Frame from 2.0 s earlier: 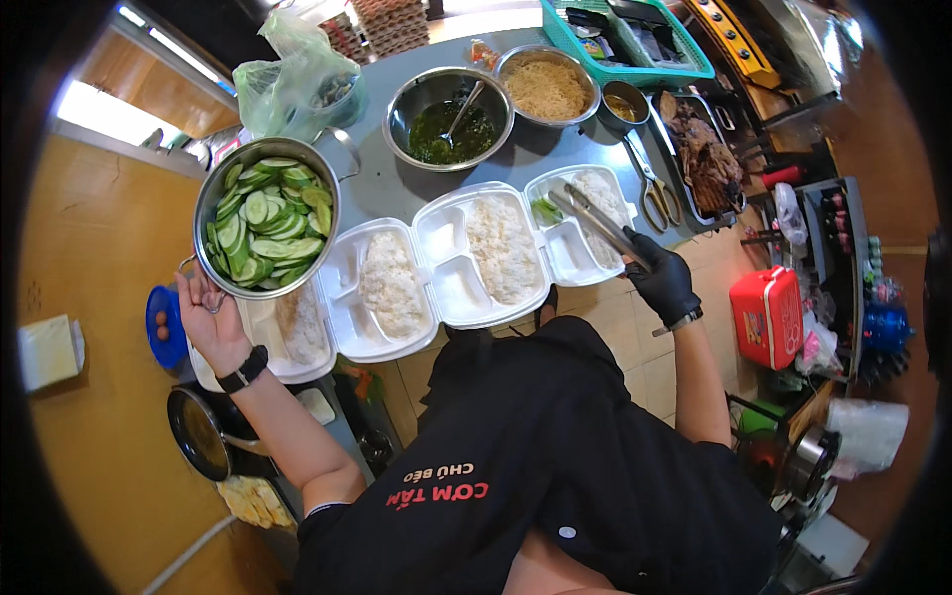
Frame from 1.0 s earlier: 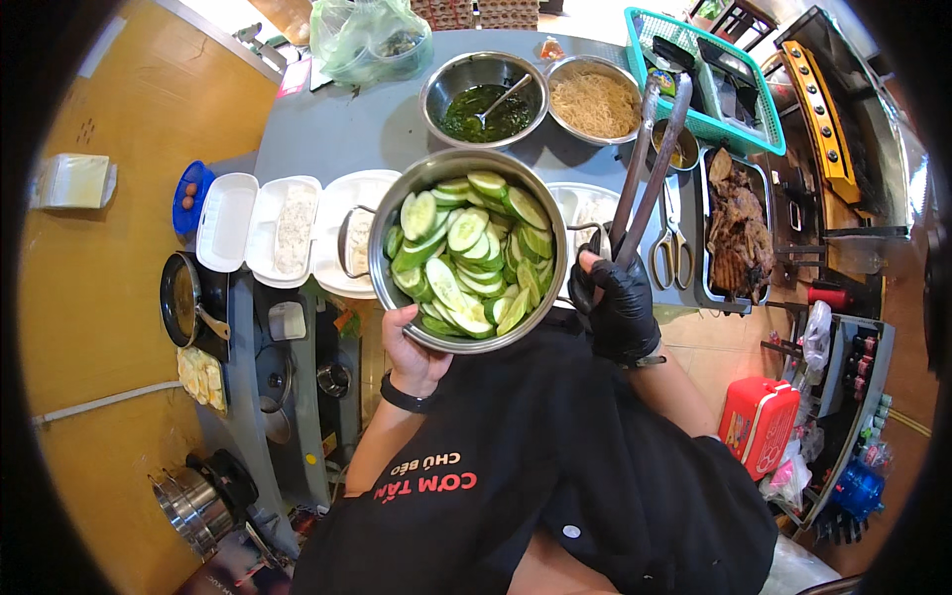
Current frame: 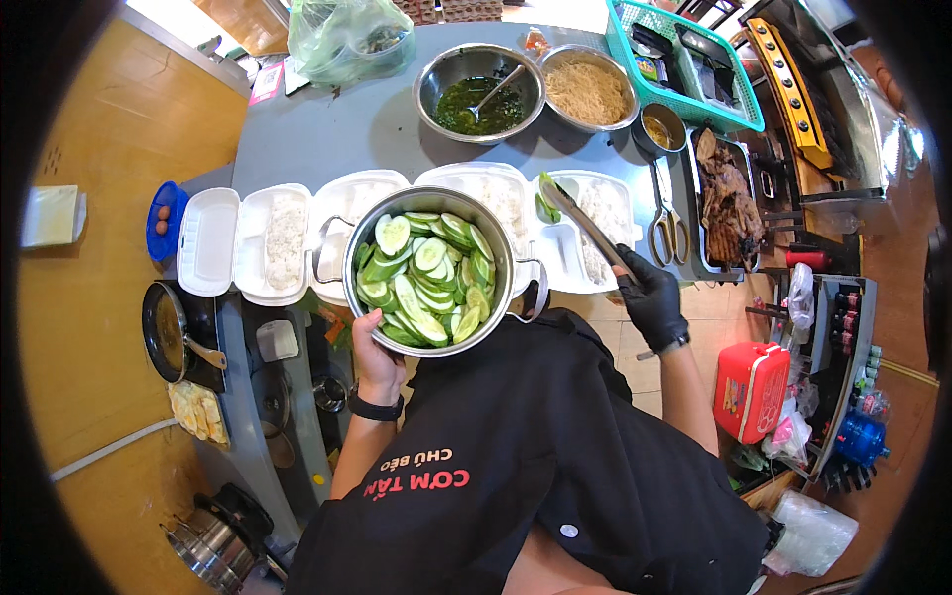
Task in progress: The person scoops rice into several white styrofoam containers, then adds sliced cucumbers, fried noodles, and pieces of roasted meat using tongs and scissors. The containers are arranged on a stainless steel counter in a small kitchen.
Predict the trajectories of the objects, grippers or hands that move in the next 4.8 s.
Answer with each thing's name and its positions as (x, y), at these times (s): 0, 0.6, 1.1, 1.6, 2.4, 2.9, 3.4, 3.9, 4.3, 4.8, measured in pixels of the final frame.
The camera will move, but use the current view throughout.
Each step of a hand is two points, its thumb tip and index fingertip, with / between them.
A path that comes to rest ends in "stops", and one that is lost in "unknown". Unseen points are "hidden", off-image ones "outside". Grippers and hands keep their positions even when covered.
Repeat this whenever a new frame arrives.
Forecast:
steel pot of sliced cucumbers: (428, 272) (451, 276) (414, 311) (391, 325) (382, 313) (370, 318) (364, 317) (358, 320) (376, 316) (374, 313)
metal tongs: (591, 231) (506, 266) (460, 276) (439, 268) (453, 289) (468, 228) (491, 211) (488, 213) (488, 210) (424, 313)
cucumber slices: hidden (420, 231) (389, 255) (373, 262) (435, 195) stops
cucumber slices: hidden hidden hidden hidden hidden (395, 211) (427, 215) stops
left hand: (369, 311)/(391, 284) (387, 311)/(408, 280) (359, 351)/(378, 317) (344, 368)/(360, 335) (342, 368)/(353, 335) (335, 366)/(348, 337) (325, 374)/(334, 341) (323, 377)/(328, 343) (341, 370)/(348, 335) unknown
right hand: (617, 271)/(621, 247) (587, 309)/(561, 269) (534, 296)/(495, 259) (523, 293)/(485, 257) (525, 314)/(494, 278) (541, 266)/(525, 235) (540, 237)/(522, 206) (531, 232)/(518, 212) (527, 228)/(517, 205) (507, 320)/(469, 299)

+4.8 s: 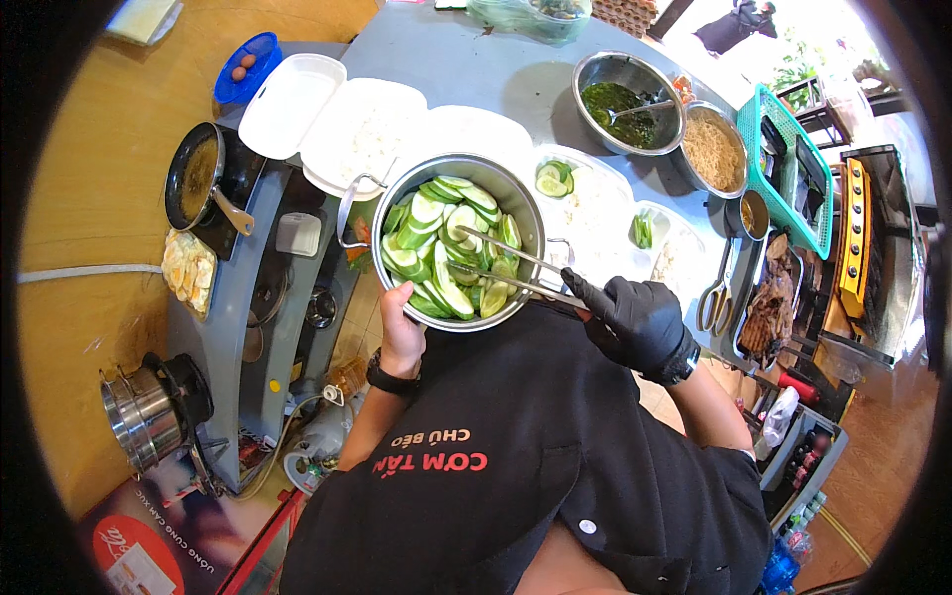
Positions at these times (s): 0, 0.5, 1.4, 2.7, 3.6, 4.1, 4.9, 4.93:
steel pot of sliced cucumbers: (450, 248) (450, 244) (382, 252) (413, 235) (393, 248) (396, 237) (348, 230) (343, 230)
metal tongs: (519, 269) (496, 263) (478, 154) (470, 262) (496, 144) (492, 227) (415, 131) (409, 120)
cucumber slices: hidden (450, 227) (441, 131) (447, 138) stops
right hand: (592, 311)/(573, 276) (560, 320)/(551, 279) (505, 179)/(506, 151) (541, 314)/(520, 275) (529, 180)/(530, 155) (546, 269)/(525, 219) (463, 158)/(460, 129) (452, 146)/(451, 118)

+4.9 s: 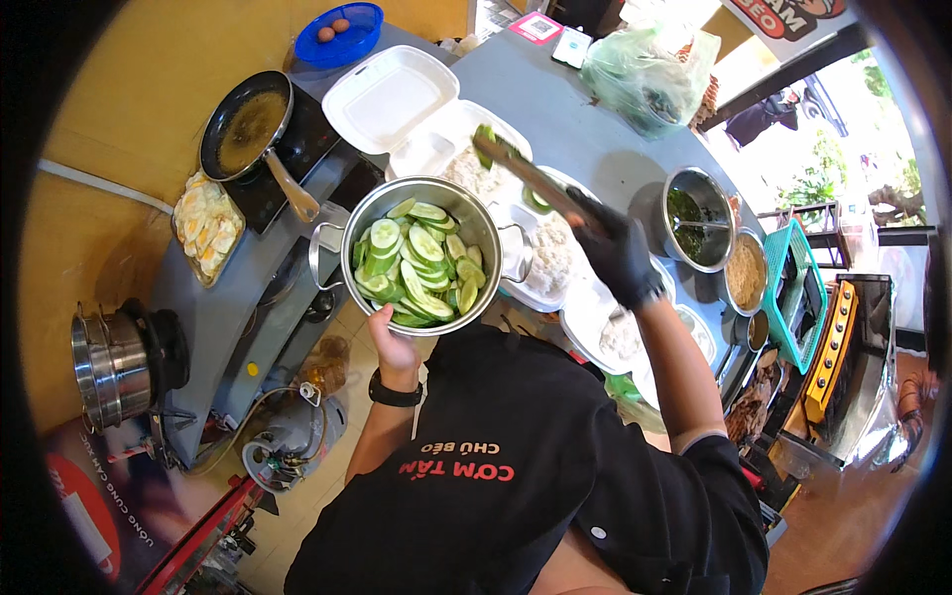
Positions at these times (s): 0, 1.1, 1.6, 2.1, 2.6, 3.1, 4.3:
steel pot of sliced cucumbers: (421, 256) (414, 233) (412, 237) (410, 231) (398, 238) (468, 188) (602, 133)
metal tongs: (535, 178) (480, 207) (477, 207) (489, 207) (495, 139) (638, 152) (755, 357)
cucumber slices: (485, 144) (474, 126) stops
cucumber slices: hidden hidden hidden (429, 176) (453, 110) hidden (465, 132)
left hand: (383, 304)/(391, 276) (362, 277)/(379, 244) (362, 281)/(375, 250) (364, 275)/(378, 245) (348, 279)/(363, 254) (401, 207)/(424, 189) (719, 286)/(709, 280)
right hand: (571, 223)/(574, 194) (536, 243)/(525, 212) (531, 243)/(523, 211) (538, 258)/(517, 216) (526, 183)/(526, 156) (648, 217)/(660, 202) (731, 401)/(741, 389)

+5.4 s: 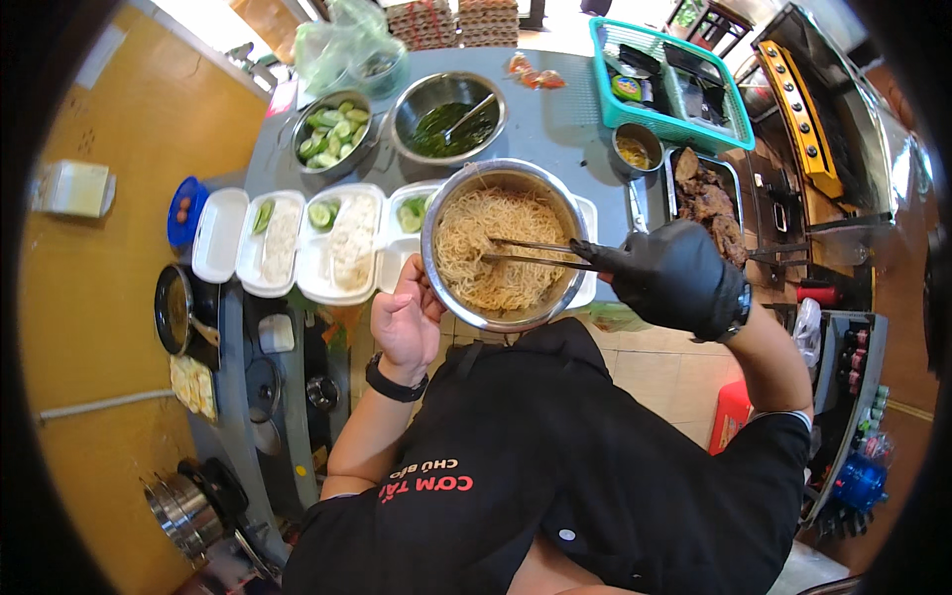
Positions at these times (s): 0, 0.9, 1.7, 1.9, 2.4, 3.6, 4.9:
metal tongs: (547, 254) (470, 297) (526, 200) (556, 164) (540, 240) (509, 242) (340, 233)
steel bowl of fried noodles: (504, 245) (410, 325) (450, 332) (443, 336) (441, 342) (454, 321) (335, 284)
clump of fried noodles: hidden (390, 320) (418, 286) (432, 247) (514, 275) hidden (510, 272)
left hand: (397, 292)/(436, 258) (363, 403)/(378, 354) (410, 399)/(421, 373) (405, 406)/(413, 379) (409, 415)/(411, 386) (418, 416)/(412, 364) (300, 350)/(314, 312)
right hand: (617, 280)/(589, 248) (567, 278)/(528, 282) (633, 171)/(600, 156) (663, 136)/(626, 112) (573, 208)/(552, 212) (549, 215)/(517, 206) (424, 214)/(389, 203)

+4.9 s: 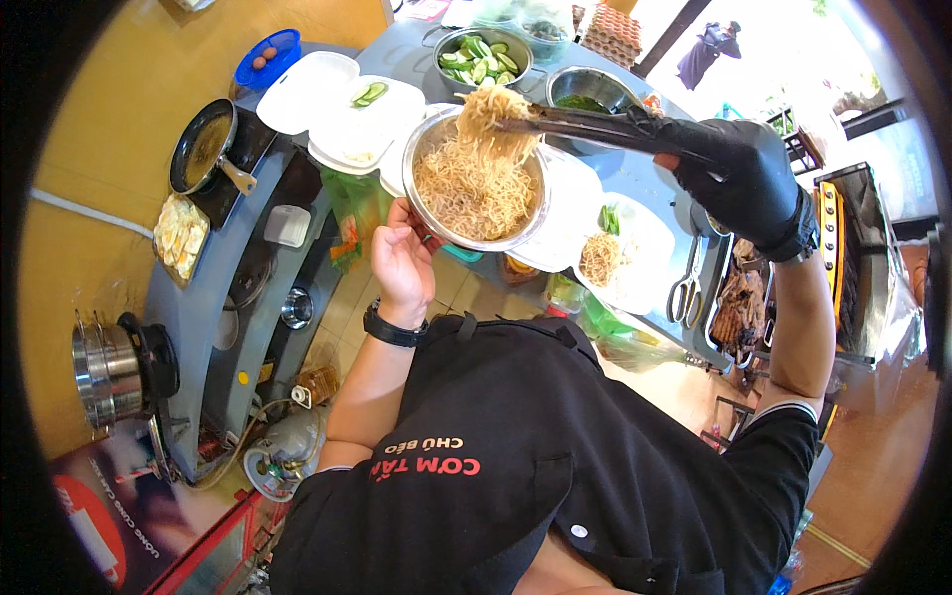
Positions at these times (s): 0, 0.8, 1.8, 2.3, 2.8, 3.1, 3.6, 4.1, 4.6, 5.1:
metal tongs: (588, 129) (539, 179) (560, 157) (604, 133) (557, 199) (560, 144) (577, 178) (443, 146) (402, 82) (418, 12)
steel bowl of fried noodles: (476, 178) (409, 200) (463, 186) (416, 189) (399, 190) (447, 183) (504, 171) (407, 155) (352, 139) (321, 158)
clump of fried noodles: (495, 122) (506, 201) (499, 200) stops
clump of fried noodles: hidden hidden hidden hidden hidden hidden hidden (391, 166) (356, 101) (356, 43)
left hand: (394, 224)/(424, 197) (351, 271)/(366, 251) (393, 247)/(408, 224) (356, 251)/(370, 233) (335, 267)/(351, 237) (377, 257)/(393, 222) (433, 248)/(443, 203) (328, 228)/(354, 186) (287, 197)/(310, 174) (271, 220)/(286, 201)
right hand: (679, 162)/(662, 138) (571, 164)/(554, 164) (624, 168)/(607, 159) (681, 164)/(666, 144) (600, 203)/(579, 185) (620, 155)/(605, 130) (624, 192)/(594, 159) (509, 148)/(478, 137) (478, 79)/(454, 68) (506, 10)/outside

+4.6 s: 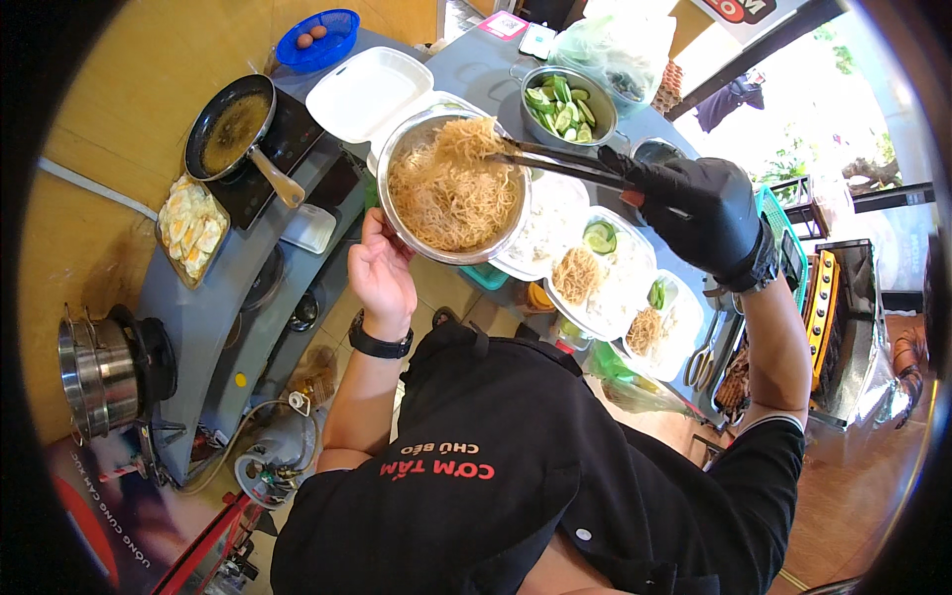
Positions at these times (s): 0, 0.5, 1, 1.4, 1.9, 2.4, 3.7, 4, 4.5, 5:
metal tongs: (562, 164) (604, 91) (551, 163) (529, 174) (524, 187) (602, 106) (518, 202) (516, 204) (517, 60) outside
steel bowl of fried noodles: (454, 186) (406, 195) (392, 238) (401, 232) (455, 205) (441, 201) (354, 189) (350, 198) (358, 211) (355, 239)
clump of fried noodles: (467, 143) (492, 78) (485, 184) (488, 207) (486, 210) stops
clump of fried noodles: hidden hidden hidden hidden (462, 202) (505, 120) (491, 205) stops
left hand: (368, 240)/(393, 214) (338, 259)/(357, 237) (336, 314)/(348, 288) (344, 314)/(355, 281) (383, 280)/(401, 248) (373, 259)/(391, 241) (282, 274)/(303, 244) (279, 280)/(300, 246) (290, 295)/(308, 257) (291, 333)/(307, 287)
right hand: (645, 196)/(629, 178) (695, 138)/(682, 104) (602, 161)/(576, 152) (571, 158)/(544, 151) (577, 179)/(550, 175) (679, 118)/(656, 96) (554, 221)/(552, 196) (549, 227)/(554, 214) (561, 89)/(569, 81) outside

